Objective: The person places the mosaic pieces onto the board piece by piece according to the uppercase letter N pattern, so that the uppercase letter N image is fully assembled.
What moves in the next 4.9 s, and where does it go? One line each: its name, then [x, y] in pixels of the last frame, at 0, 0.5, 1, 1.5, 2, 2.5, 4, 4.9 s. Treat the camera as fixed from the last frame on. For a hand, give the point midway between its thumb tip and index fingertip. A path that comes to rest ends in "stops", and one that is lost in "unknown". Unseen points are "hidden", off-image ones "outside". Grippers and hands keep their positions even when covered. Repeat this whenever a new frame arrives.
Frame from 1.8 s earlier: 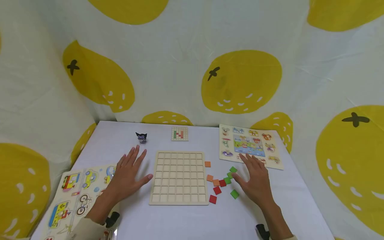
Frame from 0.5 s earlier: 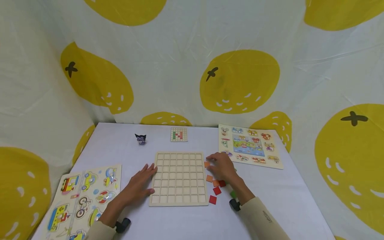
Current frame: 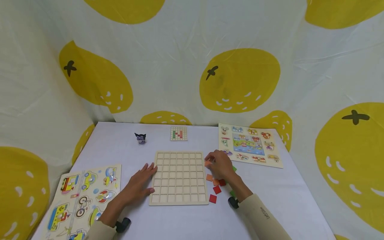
orange square tile: [207, 163] [205, 163] [192, 166] [186, 168] stops
orange square tile: [209, 177] [209, 177] [209, 177] [209, 177] [209, 177] [209, 177] [204, 174] [187, 174]
right hand: [210, 163] [207, 163] [196, 166] [190, 167] [194, 166] [210, 168] [206, 174] [192, 174]

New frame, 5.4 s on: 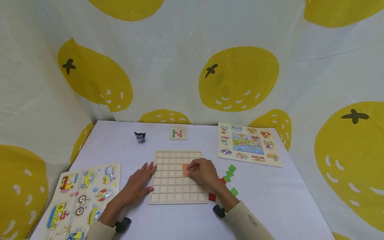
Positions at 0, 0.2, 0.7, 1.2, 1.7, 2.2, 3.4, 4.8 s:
orange square tile: [215, 181] [215, 181] [215, 181] [214, 180] [213, 176] [200, 178] [186, 180] [186, 180]
right hand: [192, 172] [198, 169] [216, 178] [218, 181] [215, 176] [205, 177] [191, 180] [214, 195]

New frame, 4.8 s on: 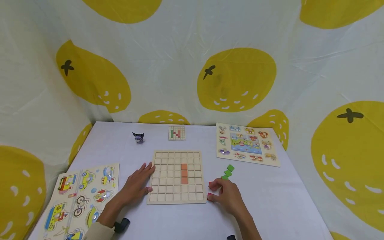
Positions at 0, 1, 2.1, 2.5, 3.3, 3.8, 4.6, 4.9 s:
red square tile: [210, 197] [209, 193] [187, 189] stops
right hand: [212, 194] [212, 193] [192, 188] [190, 187] [189, 189] [200, 185] [216, 186] [215, 188]

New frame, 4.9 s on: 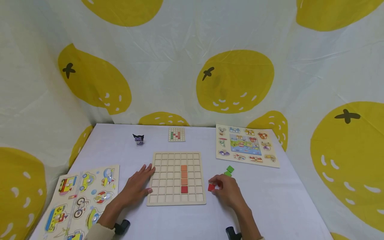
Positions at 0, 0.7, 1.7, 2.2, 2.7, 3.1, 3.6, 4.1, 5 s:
red square tile: [211, 187] [213, 188] [190, 187] [185, 183] [179, 183] stops
right hand: [215, 189] [216, 189] [195, 187] [190, 183] [184, 182] [182, 181] [186, 180] [213, 181] [221, 186]

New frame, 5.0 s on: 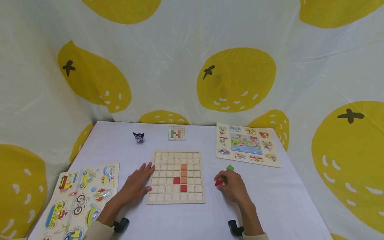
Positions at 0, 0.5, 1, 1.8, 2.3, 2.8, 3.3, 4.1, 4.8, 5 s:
red square tile: [219, 181] [212, 182] [197, 183] [178, 179] [172, 177] [170, 175] stops
right hand: [220, 185] [213, 184] [201, 183] [182, 179] [177, 176] [175, 174] [174, 173] [177, 182] [209, 169] [223, 169]

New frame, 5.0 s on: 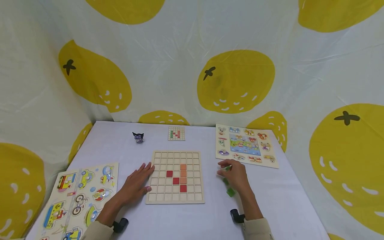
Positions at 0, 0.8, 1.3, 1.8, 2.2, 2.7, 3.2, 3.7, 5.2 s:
green square tile: [228, 167] [229, 169] [227, 169] [221, 170] [201, 171] [186, 171] [172, 168] [165, 167] [163, 167]
right hand: [222, 169] [233, 170] [233, 170] [225, 168] [206, 170] [190, 171] [177, 168] [169, 167] [205, 171]

